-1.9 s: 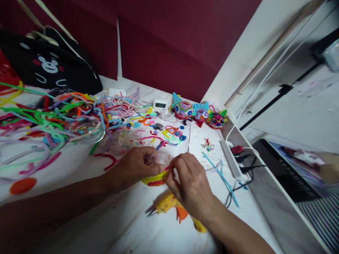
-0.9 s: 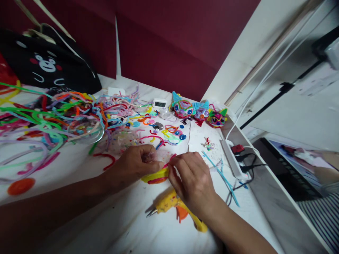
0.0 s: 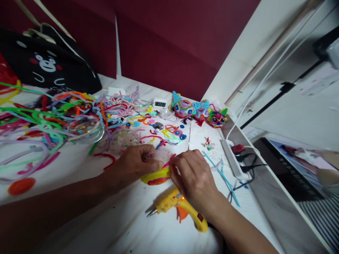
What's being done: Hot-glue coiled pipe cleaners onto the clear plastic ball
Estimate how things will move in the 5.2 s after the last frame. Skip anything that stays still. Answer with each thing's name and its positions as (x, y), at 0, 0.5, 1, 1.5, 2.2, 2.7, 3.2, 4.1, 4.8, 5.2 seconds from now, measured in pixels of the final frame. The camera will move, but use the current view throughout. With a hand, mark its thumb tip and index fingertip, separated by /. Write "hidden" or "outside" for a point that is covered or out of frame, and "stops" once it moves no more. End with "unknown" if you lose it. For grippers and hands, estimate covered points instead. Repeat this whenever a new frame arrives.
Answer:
clear plastic ball with coiled pipe cleaners: (158, 168) (159, 167) (159, 166) (160, 163) (159, 163) (159, 159) (158, 158) (157, 158) (158, 162) (158, 164)
yellow hot glue gun: (175, 200) (175, 200) (175, 200) (175, 200) (175, 200) (175, 200) (175, 201) (230, 202) (214, 184) (212, 184)
left hand: (162, 165)/(147, 164) (162, 165)/(147, 165) (163, 160)/(146, 161) (165, 158)/(151, 159) (167, 155)/(150, 158) (165, 150)/(147, 154) unknown
right hand: (172, 163)/(170, 170) (176, 163)/(174, 168) (213, 141)/(209, 141) (210, 142)/(203, 141) (194, 201)/(179, 190) (187, 204)/(190, 204) (186, 210)/(191, 212) (214, 208)/(218, 198) (204, 192)/(209, 182) (201, 193)/(204, 185)

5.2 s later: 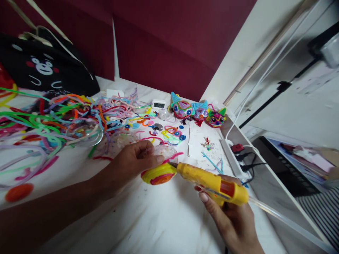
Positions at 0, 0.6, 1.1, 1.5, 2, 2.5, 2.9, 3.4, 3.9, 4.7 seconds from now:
yellow hot glue gun: (213, 185) (214, 185) (214, 185) (213, 187) (216, 186) (214, 187) (215, 188) (217, 187) (217, 187) (228, 189)
right hand: (203, 194)/(205, 186) (207, 195)/(206, 191) (206, 198)/(206, 190) (205, 200)/(204, 192) (207, 196)/(208, 189) (206, 200)/(206, 193) (207, 201)/(206, 194) (207, 198)/(210, 188) (207, 197)/(210, 187) (215, 201)/(214, 201)

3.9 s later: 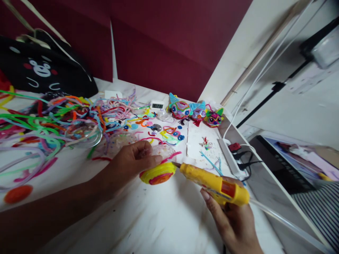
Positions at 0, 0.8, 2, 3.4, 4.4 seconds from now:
clear plastic ball with coiled pipe cleaners: (158, 165) (157, 163) (159, 171) (160, 170) (163, 171)
yellow hot glue gun: (215, 185) (224, 186) (180, 199) stops
left hand: (166, 159)/(143, 160) (163, 157)/(141, 157) (164, 166)/(144, 164) (162, 167)/(145, 162) (162, 171)/(145, 166)
right hand: (205, 195)/(208, 185) (212, 198)/(211, 198) (185, 171)/(178, 172) (181, 179)/(175, 173) (177, 177)/(186, 166)

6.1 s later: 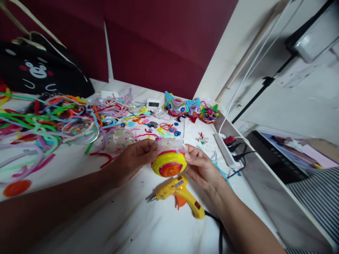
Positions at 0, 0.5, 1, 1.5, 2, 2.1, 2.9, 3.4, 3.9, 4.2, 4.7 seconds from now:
clear plastic ball with coiled pipe cleaners: (169, 157) (171, 156) (173, 152) (172, 154) (170, 159) (169, 160) (163, 163) (144, 152) (140, 149) (140, 147) (144, 151)
yellow hot glue gun: (176, 189) (176, 189) (176, 189) (176, 189) (176, 189) (176, 189) (176, 189) (176, 190) (174, 189) (183, 171) (195, 157)
left hand: (161, 154)/(160, 154) (159, 154)/(168, 146) (156, 148)/(163, 135) (176, 160)/(176, 144) (172, 166)/(164, 160) (173, 165)/(162, 158) (167, 165)/(150, 159) (142, 148)/(132, 148) (139, 145)/(127, 147) (138, 145)/(125, 147) (141, 150)/(128, 151)
right hand: (184, 156)/(185, 156) (187, 156)/(186, 154) (186, 156)/(189, 153) (175, 169)/(184, 160) (171, 173)/(181, 164) (172, 173)/(179, 160) (174, 167)/(175, 151) (186, 200)/(189, 198) (187, 203)/(188, 200) (197, 184)/(195, 180) (184, 166)/(191, 169)

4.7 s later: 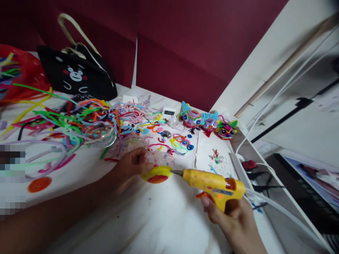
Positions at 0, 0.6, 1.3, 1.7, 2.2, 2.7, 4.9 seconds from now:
clear plastic ball with coiled pipe cleaners: (158, 167) (159, 173) (160, 175) (160, 175) (160, 175) (160, 176) (154, 163)
yellow hot glue gun: (214, 186) (202, 193) (199, 199) (199, 202) (200, 202) (201, 202) (181, 203)
left hand: (156, 166)/(142, 163) (159, 173)/(145, 169) (160, 174)/(147, 170) (161, 173)/(147, 171) (160, 173)/(146, 170) (160, 173)/(146, 170) (153, 162)/(138, 159)
right hand: (201, 195)/(207, 198) (191, 200)/(198, 192) (191, 203)/(193, 200) (192, 205)/(193, 202) (195, 206)/(195, 202) (194, 207)/(195, 202) (180, 216)/(181, 211)

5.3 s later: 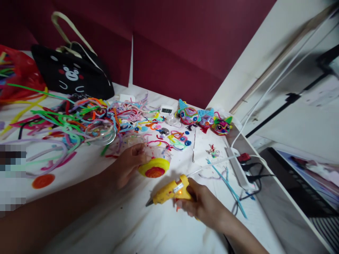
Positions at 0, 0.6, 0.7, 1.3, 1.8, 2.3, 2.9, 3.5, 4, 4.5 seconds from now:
clear plastic ball with coiled pipe cleaners: (155, 159) (157, 164) (158, 165) (155, 166) (158, 171) (159, 170) (159, 172) (158, 173) (158, 173) (158, 178)
right hand: (174, 202)/(179, 197) (181, 170)/(179, 161) (175, 169)/(175, 156) (162, 177)/(161, 159) (164, 183)/(162, 164) (163, 184)/(164, 163) (164, 186)/(165, 163) (165, 187)/(164, 165) (165, 187)/(165, 164) (169, 189)/(167, 161)

